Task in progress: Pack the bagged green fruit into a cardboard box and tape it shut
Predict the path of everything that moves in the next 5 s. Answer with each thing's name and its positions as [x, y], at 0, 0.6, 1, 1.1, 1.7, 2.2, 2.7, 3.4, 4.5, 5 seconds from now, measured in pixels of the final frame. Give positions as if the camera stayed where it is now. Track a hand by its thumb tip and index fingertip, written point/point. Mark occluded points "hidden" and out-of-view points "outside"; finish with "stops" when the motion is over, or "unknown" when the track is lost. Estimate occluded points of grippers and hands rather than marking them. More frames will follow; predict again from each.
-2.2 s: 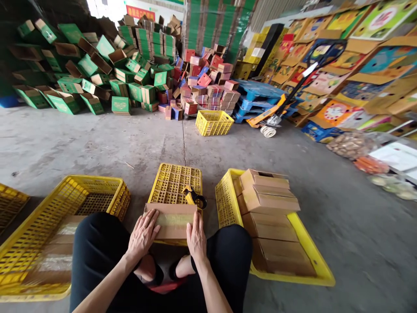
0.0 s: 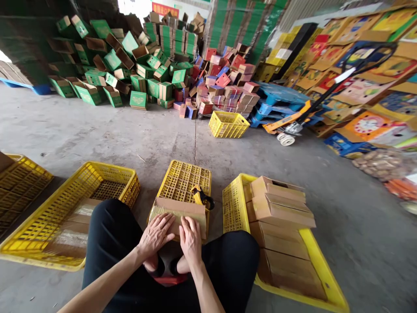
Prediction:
left hand: [174, 235]/[175, 216] [163, 227]/[162, 210] [156, 226]/[163, 212] [157, 227]/[163, 213] [175, 232]/[176, 218] [180, 235]/[183, 220] [181, 234]/[183, 220] [182, 234]/[183, 220] [168, 217]/[166, 203] [167, 220]/[167, 206]
right hand: [183, 226]/[181, 216] [175, 223]/[174, 216] [162, 221]/[159, 212] [162, 227]/[161, 216] [190, 236]/[192, 224] [201, 235]/[204, 223] [204, 213]/[201, 213] [192, 239]/[193, 225] [187, 222]/[187, 210] [170, 232]/[166, 219]

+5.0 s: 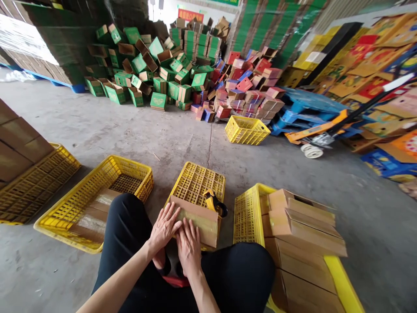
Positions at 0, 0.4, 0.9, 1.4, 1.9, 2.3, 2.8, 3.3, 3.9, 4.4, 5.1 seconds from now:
left hand: [179, 223]/[180, 208] [189, 232]/[187, 214] [193, 246]/[195, 227] [172, 234]/[172, 217] [179, 234]/[181, 223] [170, 229]/[172, 216] [171, 226]/[173, 214] [176, 227]/[174, 213] [177, 227]/[176, 210] [180, 228]/[175, 208] [173, 227]/[176, 219]
right hand: [181, 235]/[179, 222] [201, 240]/[205, 226] [196, 241]/[198, 227] [209, 245]/[212, 234] [189, 239]/[193, 225] [193, 233]/[197, 221] [176, 223]/[175, 212] [177, 226]/[182, 211] [204, 232]/[216, 220] [207, 230]/[220, 220] [215, 235]/[213, 226]

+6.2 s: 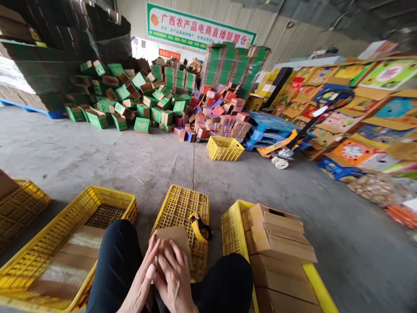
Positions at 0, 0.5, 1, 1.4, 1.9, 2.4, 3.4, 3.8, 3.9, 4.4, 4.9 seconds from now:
taped brown cardboard box: [172, 248] [161, 257] [181, 246] [181, 240] [181, 237] [178, 241] stops
left hand: [153, 265]/[158, 243] [144, 268]/[151, 251] [181, 283]/[182, 251] [182, 263]/[181, 237] [184, 248]/[183, 228] [181, 238]/[181, 219] [175, 281]/[176, 254] [180, 244]/[178, 223] [180, 240]/[178, 220] [176, 231]/[179, 217] [176, 230]/[177, 216]
right hand: [152, 270]/[156, 247] [149, 287]/[147, 268] [189, 266]/[188, 247] [186, 255]/[183, 241] [185, 231]/[185, 221] [186, 237]/[184, 224] [188, 260]/[184, 247] [188, 248]/[184, 249] [188, 246]/[184, 247] [182, 219]/[179, 217] [185, 225]/[185, 214]

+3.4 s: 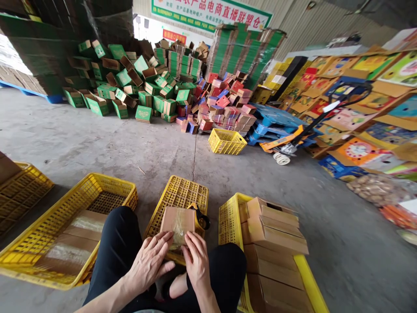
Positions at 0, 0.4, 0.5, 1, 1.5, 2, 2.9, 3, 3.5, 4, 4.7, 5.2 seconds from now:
taped brown cardboard box: [177, 229] [176, 230] [177, 228] [175, 228] [176, 227] [178, 227] [179, 227] [177, 227] [175, 239] [174, 249] [174, 231] [174, 230]
left hand: [173, 263]/[175, 240] [179, 231]/[178, 212] [179, 227]/[178, 209] [176, 219]/[179, 206] [176, 218]/[178, 205] [176, 219]/[178, 205] [175, 231]/[178, 218] [174, 228]/[178, 218] [179, 222]/[179, 218] [163, 229]/[166, 221] [165, 273]/[170, 250] [165, 268]/[174, 252]
right hand: [186, 245]/[183, 234] [187, 235]/[183, 236] [187, 233]/[183, 234] [182, 208]/[179, 206] [185, 214]/[185, 204] [188, 239]/[190, 222] [182, 217]/[181, 204] [183, 216]/[182, 204] [187, 226]/[186, 217] [191, 234]/[190, 229] [174, 268]/[174, 251] [174, 262]/[170, 246]

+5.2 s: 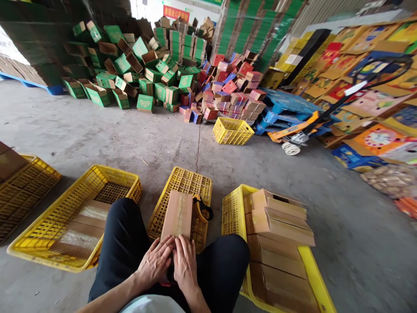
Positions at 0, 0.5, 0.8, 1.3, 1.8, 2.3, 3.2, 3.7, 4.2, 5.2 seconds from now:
left hand: [169, 257]/[178, 242] [173, 237]/[180, 225] [175, 223]/[181, 213] [176, 219]/[182, 210] [179, 205]/[183, 197] [179, 199]/[184, 192] [184, 218]/[184, 202] [166, 264]/[174, 244] [166, 258]/[175, 245] [176, 206]/[184, 196]
right hand: [178, 252]/[174, 237] [182, 237]/[177, 223] [182, 226]/[178, 213] [183, 206]/[180, 197] [188, 200]/[183, 192] [186, 204]/[182, 194] [172, 255]/[176, 239] [175, 259]/[176, 239] [174, 268]/[173, 254] [185, 212]/[183, 201]

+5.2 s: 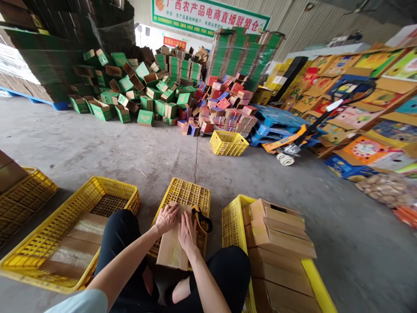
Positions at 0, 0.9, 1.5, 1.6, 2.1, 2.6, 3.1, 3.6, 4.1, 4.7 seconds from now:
left hand: [174, 217]/[181, 207] [175, 215]/[180, 205] [178, 246]/[180, 228] [175, 250]/[176, 230] [171, 293]/[175, 257] [156, 279]/[167, 255] [160, 275]/[169, 253] [163, 281]/[173, 255] [157, 275]/[169, 251] [158, 249]/[149, 229]
right hand: [182, 224]/[181, 211] [180, 220]/[183, 209] [176, 241]/[179, 226] [178, 241]/[181, 227] [172, 269]/[175, 251] [171, 276]/[175, 256] [170, 267]/[172, 250] [170, 231]/[171, 218] [175, 209]/[180, 200] [191, 234]/[198, 230]

